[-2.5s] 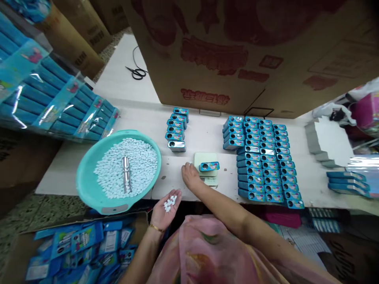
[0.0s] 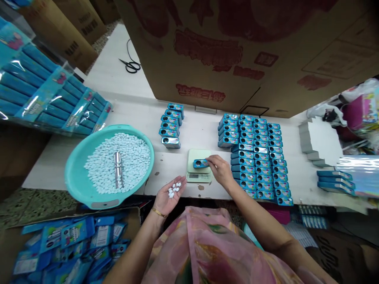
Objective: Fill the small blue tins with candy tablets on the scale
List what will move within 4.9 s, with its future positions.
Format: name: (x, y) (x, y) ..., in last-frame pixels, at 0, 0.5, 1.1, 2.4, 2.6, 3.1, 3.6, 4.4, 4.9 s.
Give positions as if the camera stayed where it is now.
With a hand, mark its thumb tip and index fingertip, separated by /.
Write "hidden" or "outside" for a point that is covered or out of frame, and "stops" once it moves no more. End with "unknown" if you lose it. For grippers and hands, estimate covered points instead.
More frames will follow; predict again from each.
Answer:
small blue candy tin: (228, 141) (228, 141) (228, 141) (227, 142) (218, 147) (202, 162) stops
handful of white candy tablets: (174, 189) (169, 198) (182, 188) (160, 196) (169, 162) (176, 182) (175, 204) (180, 193) (183, 190)
left hand: (175, 183)/(179, 177) (172, 192)/(175, 184) (185, 181)/(189, 173) (163, 188)/(165, 180) (173, 157)/(173, 154) (177, 174)/(181, 170) (180, 190)/(188, 185) (182, 183)/(188, 181) (181, 191)/(190, 187)
right hand: (209, 162)/(204, 160) (206, 174)/(202, 169) (194, 177)/(190, 176) (227, 142)/(226, 143) (226, 148)/(223, 150) (192, 178)/(188, 177) (180, 199)/(177, 199) (202, 167)/(197, 164) (181, 208)/(177, 206)

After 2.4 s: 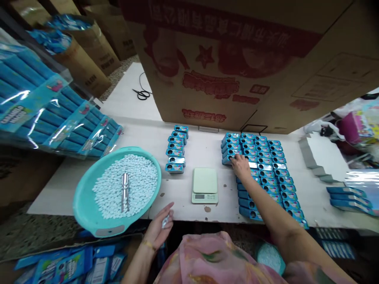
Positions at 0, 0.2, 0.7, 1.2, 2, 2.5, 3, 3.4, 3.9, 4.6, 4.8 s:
small blue candy tin: (231, 160) (223, 166) (209, 181) stops
handful of white candy tablets: (166, 220) (176, 182) (183, 204) (183, 229) (188, 217) (191, 213) (193, 209) (195, 205) (194, 229) (187, 221) (186, 221)
left hand: (169, 211)/(172, 202) (180, 177)/(180, 174) (184, 194)/(188, 190) (187, 212)/(195, 206) (190, 205)/(195, 202) (188, 213)/(197, 209) (194, 206)/(197, 205) (195, 197)/(199, 194) (195, 220)/(199, 213) (186, 215)/(189, 208) (185, 215)/(188, 208)
right hand: (232, 160)/(230, 161) (231, 166)/(228, 168) (199, 199)/(195, 198) (188, 223)/(184, 223) (209, 188)/(204, 184) (189, 233)/(185, 232) (195, 218)/(190, 219) (207, 186)/(202, 184) (197, 232)/(195, 228) (213, 184)/(209, 178) (212, 186)/(207, 174)

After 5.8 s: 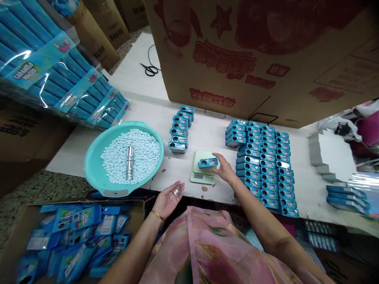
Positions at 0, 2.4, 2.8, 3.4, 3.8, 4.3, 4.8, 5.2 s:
small blue candy tin: (208, 163) (177, 154) stops
small blue candy tin: (235, 140) hidden hidden (209, 164) stops
handful of white candy tablets: (176, 192) (128, 173) (155, 190) (181, 199) (184, 202) (199, 174) (196, 174) (187, 200)
left hand: (175, 187)/(179, 182) (123, 165)/(125, 167) (155, 181)/(156, 181) (184, 188)/(189, 184) (187, 193)/(189, 192) (200, 168)/(203, 166) (198, 169)/(200, 165) (190, 188)/(191, 189)

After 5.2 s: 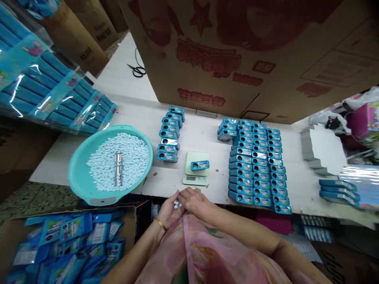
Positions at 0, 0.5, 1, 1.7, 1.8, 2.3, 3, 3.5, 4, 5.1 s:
small blue candy tin: (200, 166) (200, 166) (200, 166) (200, 166) (200, 166) (200, 166) (195, 168) (164, 164) stops
small blue candy tin: (227, 134) (227, 134) (227, 134) (227, 134) (227, 134) (227, 134) (227, 134) (227, 134) (213, 151) (198, 166)
handful of white candy tablets: (177, 204) (181, 199) (177, 199) (177, 208) (178, 208) (181, 199) (161, 198) (162, 179) (170, 196) (186, 181)
left hand: (181, 191)/(181, 193) (184, 189)/(189, 188) (180, 190)/(185, 187) (182, 194)/(188, 193) (182, 194)/(189, 192) (184, 187)/(189, 185) (163, 190)/(167, 185) (164, 172)/(166, 168) (171, 186)/(175, 183) (190, 183)/(192, 176)
right hand: (184, 202)/(180, 198) (193, 186)/(189, 185) (197, 168)/(192, 165) (182, 213)/(179, 206) (182, 215)/(178, 205) (187, 199)/(182, 195) (198, 171)/(194, 164) (205, 149)/(202, 145) (217, 152)/(213, 151) (189, 180)/(183, 178)

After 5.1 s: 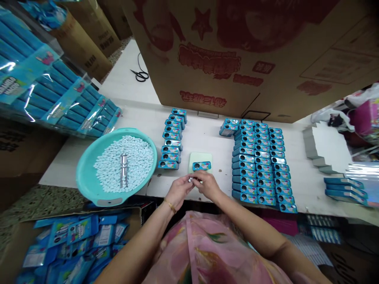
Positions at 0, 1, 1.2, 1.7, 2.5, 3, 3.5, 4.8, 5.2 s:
handful of white candy tablets: (190, 181) hidden hidden (114, 171) (154, 189) (169, 197) (178, 185) (163, 208) (175, 202)
right hand: (193, 180)/(188, 178) (223, 174)/(219, 171) (220, 178)/(217, 175) (203, 187)/(198, 186) (163, 198)/(157, 190) (175, 199)/(171, 195) (196, 172)/(192, 171) (180, 197)/(178, 197) (199, 180)/(195, 178)

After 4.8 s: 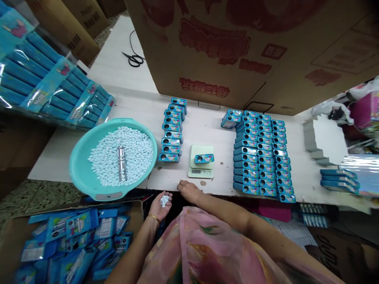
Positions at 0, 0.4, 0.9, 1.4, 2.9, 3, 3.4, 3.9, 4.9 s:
small blue candy tin: (204, 159) (204, 159) (191, 165) (169, 165) stops
handful of white candy tablets: (165, 200) (177, 195) (170, 195) (168, 178) (184, 195) (185, 191) (185, 187) (184, 199) (188, 176)
left hand: (167, 193)/(167, 194) (179, 187)/(180, 189) (172, 185)/(172, 187) (169, 173)/(169, 172) (186, 186)/(188, 184) (187, 182)/(189, 180) (187, 179)/(191, 175) (187, 186)/(193, 183) (190, 168)/(195, 165)
right hand: (182, 190)/(179, 190) (203, 173)/(199, 171) (193, 169)/(190, 160) (218, 134)/(216, 130) unknown

